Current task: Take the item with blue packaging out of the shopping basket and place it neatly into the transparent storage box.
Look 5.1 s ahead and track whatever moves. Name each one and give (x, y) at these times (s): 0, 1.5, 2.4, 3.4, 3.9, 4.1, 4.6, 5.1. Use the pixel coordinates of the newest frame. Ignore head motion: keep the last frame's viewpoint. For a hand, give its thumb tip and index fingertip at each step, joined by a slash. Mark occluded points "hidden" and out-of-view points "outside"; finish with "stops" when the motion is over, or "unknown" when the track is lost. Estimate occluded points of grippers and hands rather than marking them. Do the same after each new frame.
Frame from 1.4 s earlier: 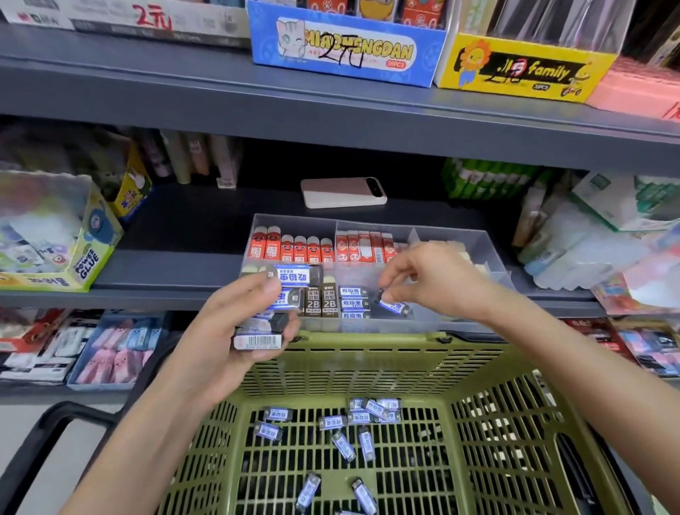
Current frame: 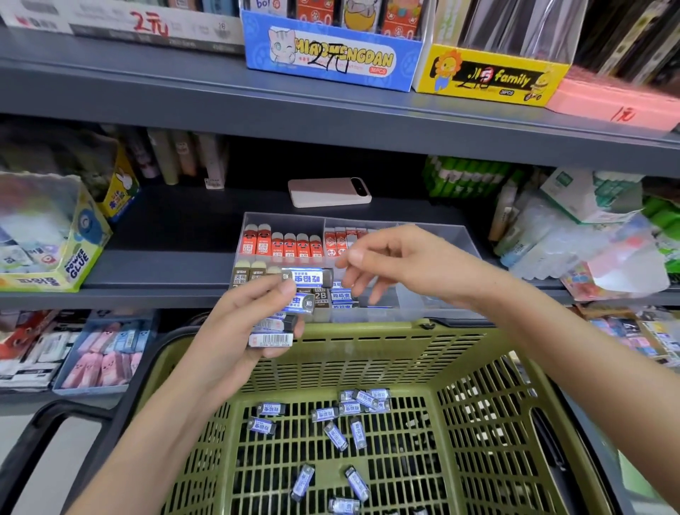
first handful of blue erasers: (278, 319) (283, 329) (273, 320) (269, 320) (286, 323) (292, 326) (301, 324) (318, 316)
blue-labelled eraser: (307, 278) (375, 301) stops
blue-labelled eraser: (297, 303) (303, 310) (336, 260) (372, 286) (377, 286) (377, 287) (371, 286) hidden
left hand: (303, 289)/(316, 294) (299, 297)/(324, 302) (282, 266)/(311, 287) (279, 267)/(307, 287) (295, 277)/(325, 290) (301, 280)/(332, 292) (309, 277)/(340, 288) (310, 268)/(332, 284)
right hand: (347, 258)/(338, 271) (365, 284)/(357, 291) (346, 274)/(346, 252) (384, 271)/(379, 271) (385, 271)/(376, 266) (386, 277)/(387, 284) (380, 271)/(366, 267) (318, 317)/(323, 302)

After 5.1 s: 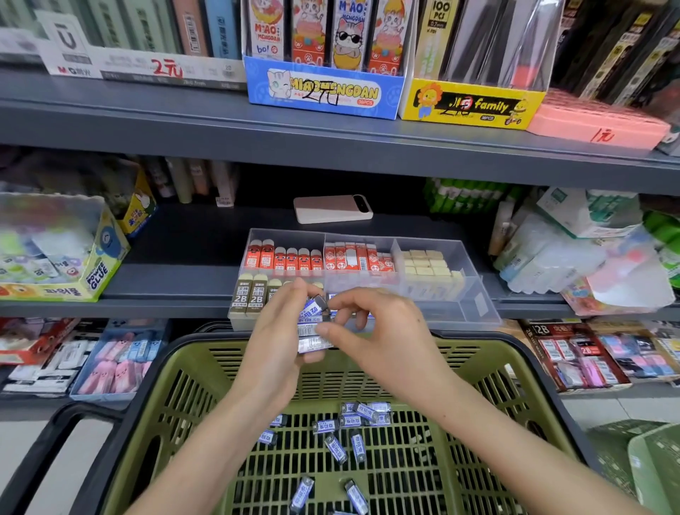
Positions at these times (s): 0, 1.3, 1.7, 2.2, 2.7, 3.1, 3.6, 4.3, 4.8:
first handful of blue erasers: (312, 325) (290, 333) (290, 333) (296, 341) (265, 327) (259, 324) (261, 325) hidden hidden
blue-labelled eraser: hidden (291, 317) (290, 316) (298, 315) (361, 289) (335, 303) hidden hidden hidden
blue-labelled eraser: hidden hidden hidden hidden hidden hidden hidden (266, 301) (275, 275)
left hand: (306, 279)/(326, 295) (298, 299)/(308, 307) (298, 299)/(307, 307) (291, 296)/(304, 304) (259, 275)/(284, 283) (250, 269)/(276, 279) (251, 271)/(281, 281) (277, 327)/(281, 274) (282, 289)/(289, 271)
right hand: (311, 325)/(317, 311) (380, 306)/(380, 300) (386, 302)/(385, 305) (312, 311)/(307, 305) (354, 277)/(349, 272) (329, 312)/(325, 314) (303, 295)/(295, 287) (355, 295)/(358, 295) (345, 282)/(353, 299)

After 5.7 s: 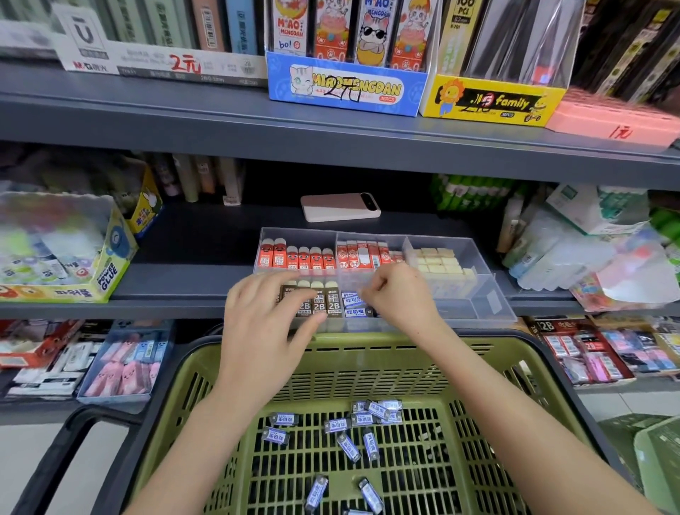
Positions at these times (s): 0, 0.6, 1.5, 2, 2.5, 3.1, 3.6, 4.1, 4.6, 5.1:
second handful of blue erasers: hidden hidden (339, 437) (352, 412) (353, 408) (337, 335) (310, 294) (299, 298) (296, 309) (297, 313)
blue-labelled eraser: hidden hidden hidden hidden hidden (387, 280) (354, 289) stops
blue-labelled eraser: hidden hidden hidden hidden hidden (348, 342) (323, 290) (311, 294) (409, 258) (394, 291)
blue-labelled eraser: hidden hidden hidden hidden hidden (342, 305) (308, 256) (292, 258) (297, 264) (298, 267)
left hand: (321, 310)/(309, 299) (345, 357)/(346, 357) (341, 439)/(337, 419) (352, 393)/(359, 409) (347, 370)/(377, 392) (341, 305)/(349, 315) (302, 256)/(310, 274) (292, 263)/(299, 278) (295, 272)/(304, 285) (298, 274)/(306, 286)
right hand: (367, 288)/(374, 301) (399, 382)/(398, 382) (375, 420)/(371, 404) (384, 392)/(376, 399) (353, 408)/(343, 367) (392, 271)/(414, 272) (358, 280)/(369, 292) (330, 274)/(329, 284) (416, 249)/(404, 255) (392, 292)/(390, 288)

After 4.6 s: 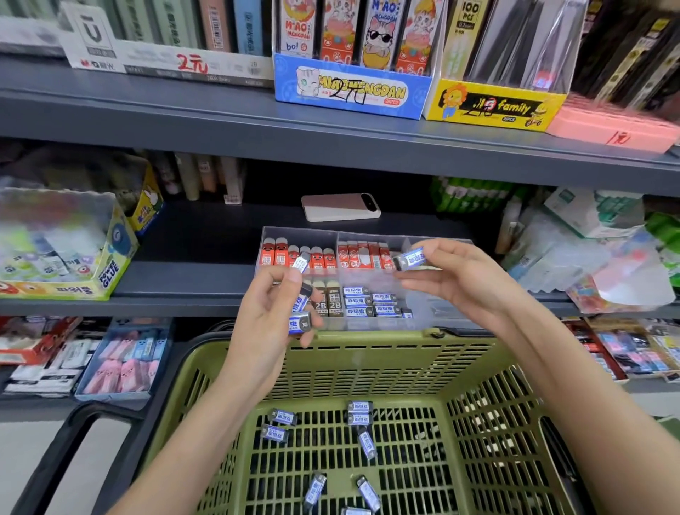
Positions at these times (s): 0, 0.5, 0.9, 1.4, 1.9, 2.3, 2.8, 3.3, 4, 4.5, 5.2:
second handful of blue erasers: (300, 308) (300, 312) (304, 316) (308, 321) (316, 328) (317, 332) (318, 310) (322, 298) (322, 311) hidden hidden
blue-labelled eraser: (410, 259) (395, 291) (393, 313) (392, 311) (388, 310) (388, 310) hidden hidden hidden hidden hidden
blue-labelled eraser: (301, 263) (302, 266) (308, 270) (313, 273) (326, 282) (366, 261) (388, 308) stops
blue-labelled eraser: hidden hidden hidden hidden hidden hidden hidden hidden (330, 312) (389, 286) (383, 298)
left hand: (299, 271)/(308, 284) (301, 274)/(310, 285) (307, 281)/(313, 292) (310, 284)/(316, 293) (323, 292)/(326, 304) (321, 292)/(347, 301) (334, 328)/(350, 294) (330, 301)/(339, 284) (319, 292)/(336, 296) (319, 297)/(330, 301) (325, 300)/(333, 294)
right hand: (417, 250)/(405, 256) (393, 292)/(390, 288) (383, 310)/(375, 308) (376, 301)/(386, 321) (365, 268)/(352, 284) (367, 262)/(368, 259) (378, 296)/(368, 285) (382, 282)/(380, 286) (340, 308)/(337, 300) (382, 283)/(383, 275) (375, 282)/(364, 277)

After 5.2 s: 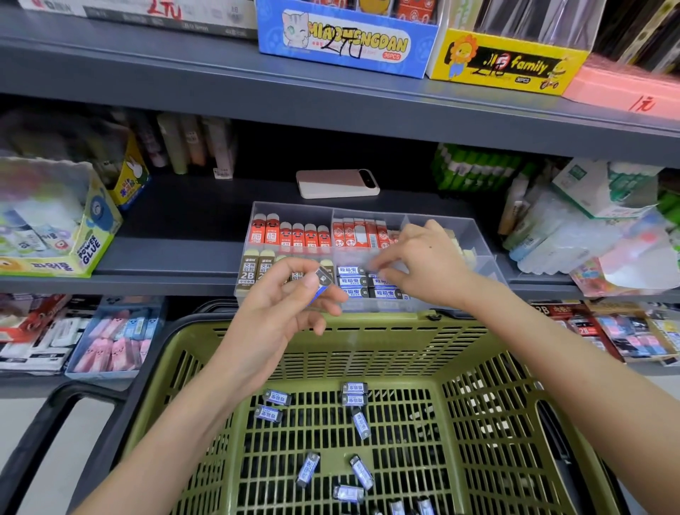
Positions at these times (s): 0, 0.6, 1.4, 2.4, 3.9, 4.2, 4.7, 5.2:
blue-labelled eraser: (318, 287) (396, 252) (382, 269) stops
third handful of blue erasers: hidden hidden hidden hidden (359, 501) (359, 484) (349, 456) (325, 474)
left hand: (316, 280)/(325, 273) (351, 264)/(352, 262) (398, 310)/(380, 285) (337, 347)/(334, 345) outside/(361, 506) (352, 490)/(359, 466) (356, 406)/(373, 441) (343, 478)/(344, 467)
right hand: (371, 262)/(360, 257) (402, 249)/(407, 239) (394, 259)/(388, 245) (377, 387)/(373, 386) (399, 500)/(390, 465) (391, 486)/(384, 455) (354, 461)/(346, 430) (370, 475)/(374, 458)

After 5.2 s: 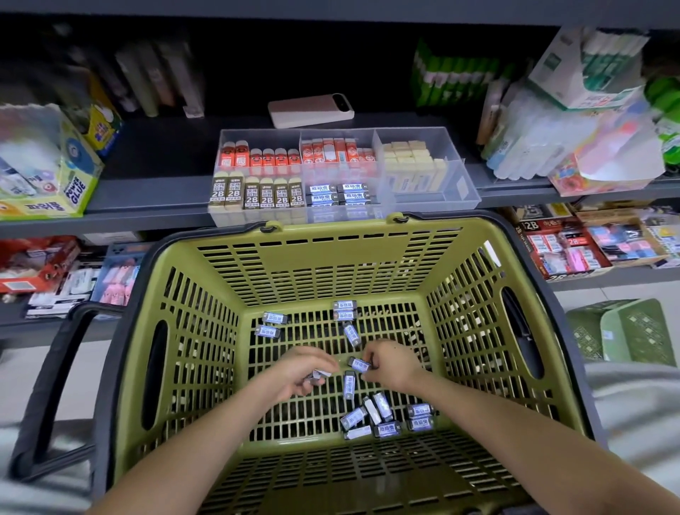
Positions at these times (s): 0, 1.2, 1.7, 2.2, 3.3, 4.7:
third handful of blue erasers: (321, 374) (340, 332) (306, 215) (291, 186) (279, 185) (240, 179)
blue-labelled eraser: (359, 365) (398, 228) (396, 178) (378, 182) (372, 193) (372, 193)
blue-labelled eraser: hidden hidden (333, 217) (316, 180) (310, 175) (351, 186)
left hand: (336, 375)/(337, 368) (359, 342)/(343, 330) (338, 218)/(312, 205) (318, 185)/(294, 177) (312, 177)/(291, 173) (267, 157)/(253, 154)
right hand: (362, 374)/(365, 361) (403, 238)/(393, 221) (394, 182)/(386, 163) (366, 186)/(371, 168) (315, 194)/(311, 181) (363, 169)/(354, 172)

